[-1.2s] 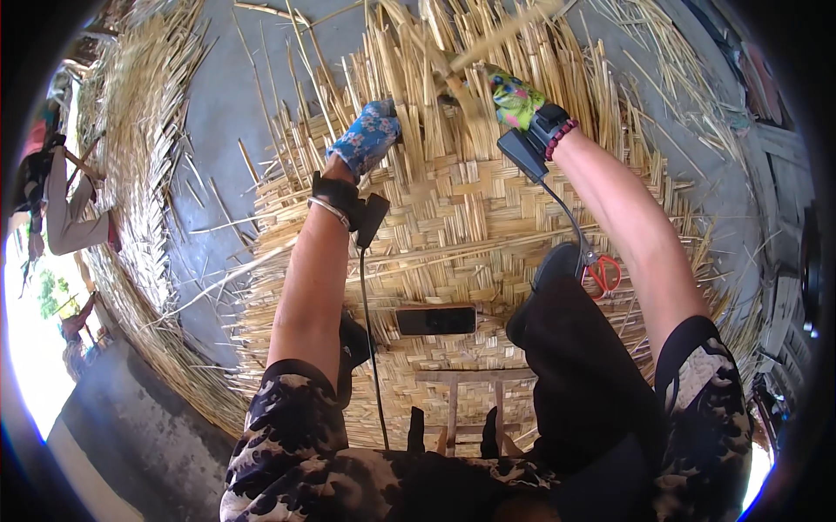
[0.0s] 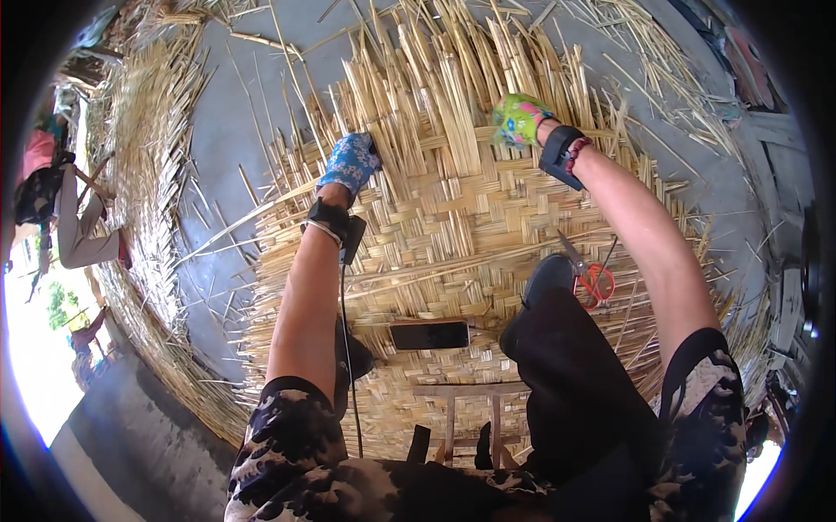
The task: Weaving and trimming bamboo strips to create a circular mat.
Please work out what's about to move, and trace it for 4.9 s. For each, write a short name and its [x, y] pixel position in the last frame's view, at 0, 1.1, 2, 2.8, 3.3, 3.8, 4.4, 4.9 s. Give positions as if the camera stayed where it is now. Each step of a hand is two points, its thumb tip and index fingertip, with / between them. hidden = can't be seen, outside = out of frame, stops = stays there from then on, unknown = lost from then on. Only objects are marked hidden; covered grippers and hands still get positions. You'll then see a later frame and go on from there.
long flat bamboo strip: [376, 157] [409, 174] stops
bunch of split bamboo strips: [460, 117] [485, 102] [472, 101] [471, 100] [476, 102] [475, 100] [481, 98] [487, 91]
left hand: [380, 155]/[377, 150] [508, 158]/[506, 148] [497, 137]/[487, 145] [496, 141]/[488, 145] [499, 140]/[491, 145] [498, 139]/[490, 143] [498, 139]/[490, 144] [505, 150]/[500, 142]
right hand: [497, 122]/[497, 121] [542, 154]/[539, 149] [528, 127]/[534, 117] [538, 120]/[536, 95] [529, 117]/[533, 108] [531, 127]/[531, 108] [521, 124]/[527, 118] [546, 136]/[542, 126]

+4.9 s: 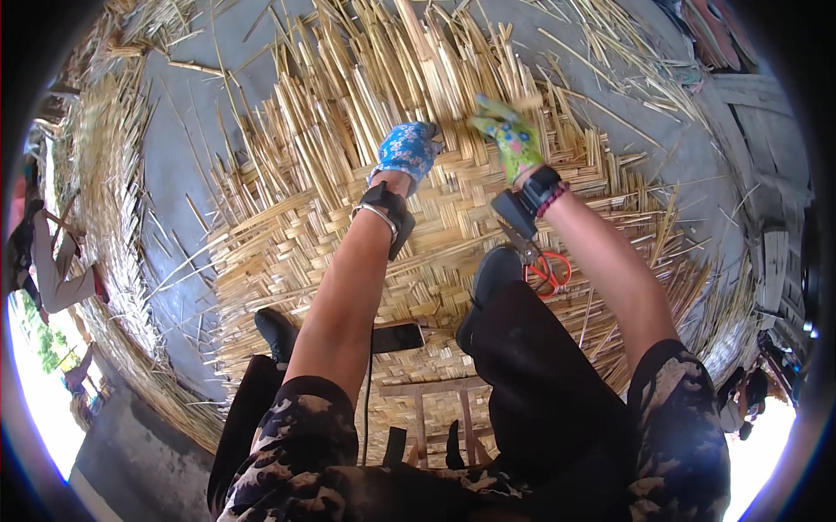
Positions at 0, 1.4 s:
bunch of split bamboo strips: [423, 85] [449, 80]
left hand: [440, 144]/[436, 136] [498, 129]/[488, 131]
right hand: [480, 125]/[475, 114] [511, 113]/[518, 106]

